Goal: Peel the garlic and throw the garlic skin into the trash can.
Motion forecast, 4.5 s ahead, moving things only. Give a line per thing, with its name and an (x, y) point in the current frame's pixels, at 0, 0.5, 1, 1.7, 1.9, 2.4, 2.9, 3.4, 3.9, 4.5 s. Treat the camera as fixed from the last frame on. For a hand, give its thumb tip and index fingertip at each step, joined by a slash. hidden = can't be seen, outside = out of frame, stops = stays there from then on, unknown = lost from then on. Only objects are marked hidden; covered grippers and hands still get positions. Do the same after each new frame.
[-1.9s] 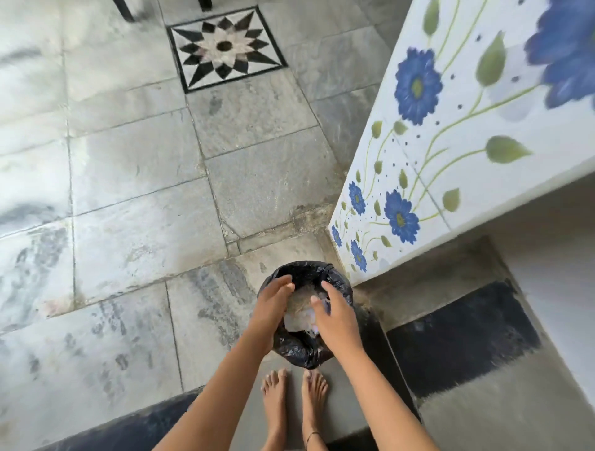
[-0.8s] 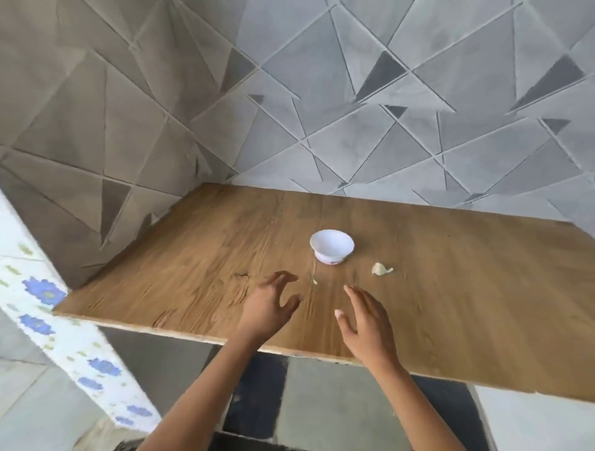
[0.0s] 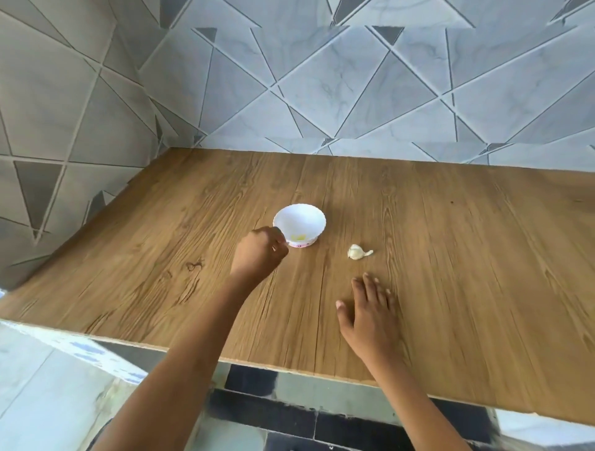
small garlic clove: hidden hidden hidden hidden hidden (326, 253) (317, 276) (307, 299) (308, 299) (323, 292)
left hand: (278, 245)/(279, 246) (294, 224)/(295, 225) (353, 253)/(360, 244) (354, 257)/(350, 251) (357, 255)/(351, 250) (330, 259)/(330, 254) (309, 280)/(312, 277) (309, 295)/(311, 296) (312, 298)/(310, 294) (319, 292)/(322, 289)
right hand: (341, 299)/(357, 287) (341, 295)/(354, 279) (364, 283)/(377, 261) (360, 247)/(355, 245) (361, 246)/(353, 248) (342, 252)/(347, 245) (336, 283)/(348, 262) (330, 303)/(343, 289) (330, 306)/(343, 290) (324, 294)/(322, 289)

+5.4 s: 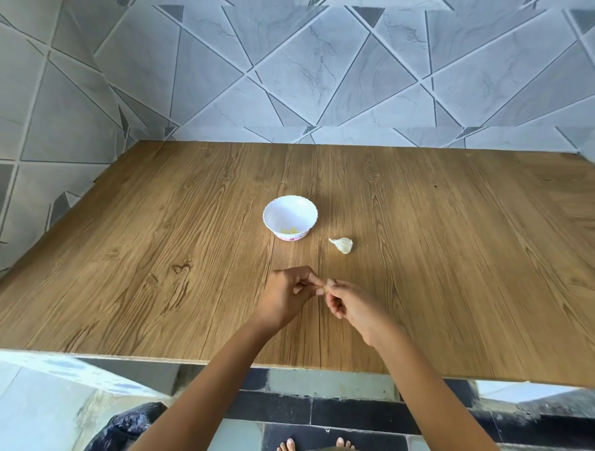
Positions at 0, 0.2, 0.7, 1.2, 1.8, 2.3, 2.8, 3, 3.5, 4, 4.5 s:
small garlic clove: (324, 288) (318, 288) (316, 292) (316, 283) (309, 279) (306, 285) (306, 289) (300, 285) (303, 286) (310, 280) (319, 281)
left hand: (322, 289)/(323, 286) (317, 290)/(316, 284) (312, 291)/(314, 289) (311, 280)/(312, 279) (304, 277)/(306, 276) (301, 281)/(303, 284) (302, 286)/(305, 284) (297, 283)/(298, 279) (302, 286)/(304, 280) (307, 279)/(310, 278) (314, 280)/(319, 285)
right hand: (323, 282)/(321, 299) (319, 285)/(317, 292) (320, 294)/(315, 295) (315, 285)/(314, 287) (312, 283)/(309, 276) (307, 286)/(308, 284) (311, 284)/(305, 290) (308, 287)/(317, 302) (304, 286)/(303, 280) (312, 285)/(312, 272) (321, 284)/(316, 272)

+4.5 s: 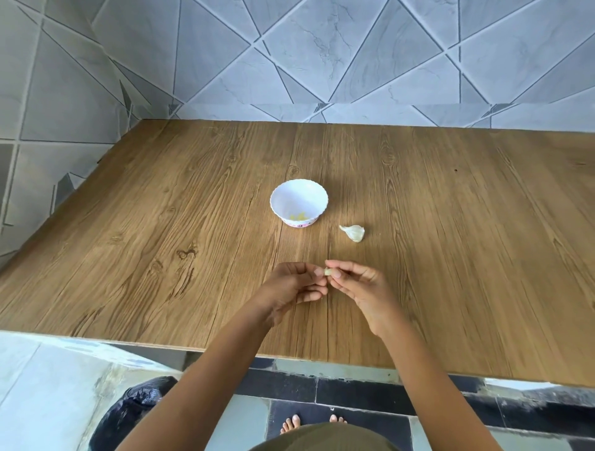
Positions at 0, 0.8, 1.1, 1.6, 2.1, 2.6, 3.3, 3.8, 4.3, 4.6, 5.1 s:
small garlic clove: (329, 272) (322, 265) (323, 265) (321, 266) (318, 270) (322, 267) (320, 267) (319, 266) (321, 264) (317, 260) (305, 260)
left hand: (324, 271)/(328, 276) (321, 269)/(319, 266) (321, 269)/(320, 267) (317, 265)/(313, 269) (318, 269)/(319, 272) (316, 264)/(320, 268) (310, 259)/(317, 265) (309, 268)/(306, 264) (316, 262)/(320, 264) (311, 260)/(318, 263) (302, 264)/(302, 262)
right hand: (331, 275)/(325, 262) (326, 269)/(325, 256) (324, 270)/(323, 261) (325, 268)/(323, 263) (322, 271)/(320, 265) (324, 270)/(322, 267) (321, 272)/(320, 262) (323, 270)/(324, 261) (330, 260)/(328, 261) (331, 262)/(329, 264) (325, 273)/(315, 271)

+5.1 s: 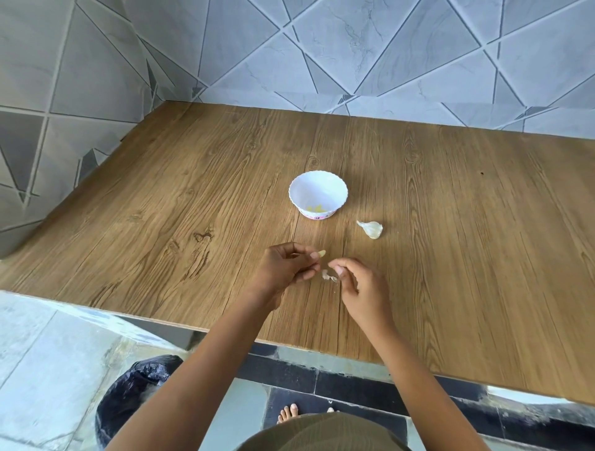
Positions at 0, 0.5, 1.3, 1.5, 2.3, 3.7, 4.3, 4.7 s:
small garlic clove: (321, 253) (291, 237) stops
papery garlic skin scraps: (329, 276) (329, 276) (288, 265) (289, 266) (295, 270) (305, 273) (287, 269) (286, 273)
left hand: (318, 256)/(317, 254) (288, 237)/(285, 235) (275, 260)/(279, 254) (276, 257)/(280, 254) (302, 250)/(313, 252) (306, 251)/(318, 252) (291, 249)/(306, 247) (289, 253)/(304, 251)
right hand: (339, 268)/(329, 265) (338, 281)/(345, 263) (292, 270)/(297, 262) (301, 266)/(300, 269) (308, 263)/(302, 260) (317, 260)/(313, 257) (326, 284)/(322, 260) (336, 284)/(333, 256)

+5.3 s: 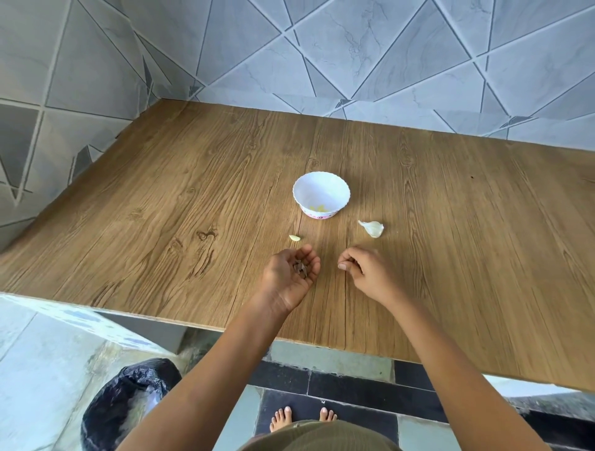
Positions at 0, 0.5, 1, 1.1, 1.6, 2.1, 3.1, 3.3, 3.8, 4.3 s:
papery garlic skin scraps: (300, 268) (326, 265) (308, 264) (308, 263) (305, 269) (311, 270) outside outside hidden hidden
left hand: (298, 251)/(313, 249) (323, 246)/(334, 248) (306, 246)/(322, 244) (307, 246)/(322, 245) (303, 251)/(320, 250) (308, 254)/(322, 253) (45, 441)/(41, 436) outside (41, 425)/(39, 422) (115, 414)/(119, 408)
right hand: (344, 263)/(342, 267) (333, 258)/(337, 257) (336, 285)/(341, 275) (336, 279)/(340, 275) (347, 255)/(344, 257) (318, 264)/(321, 261) (109, 396)/(92, 379) (30, 433)/(21, 417) (63, 403)/(62, 394) (131, 401)/(127, 393)

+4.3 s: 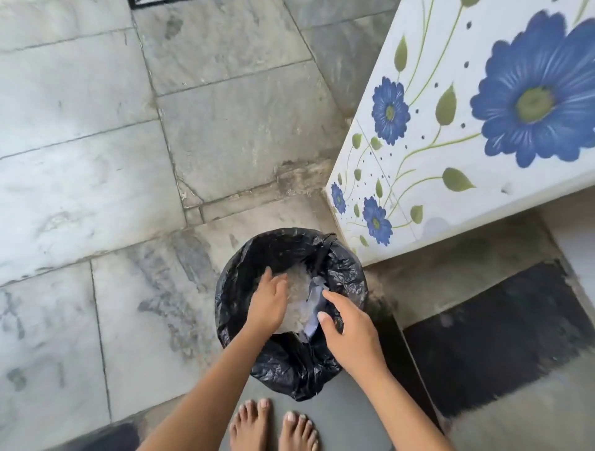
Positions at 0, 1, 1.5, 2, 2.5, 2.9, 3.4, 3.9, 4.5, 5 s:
left hand: (281, 282)/(285, 273) (279, 275)/(284, 259) unknown
right hand: (321, 310)/(321, 287) (311, 264)/(335, 241) unknown

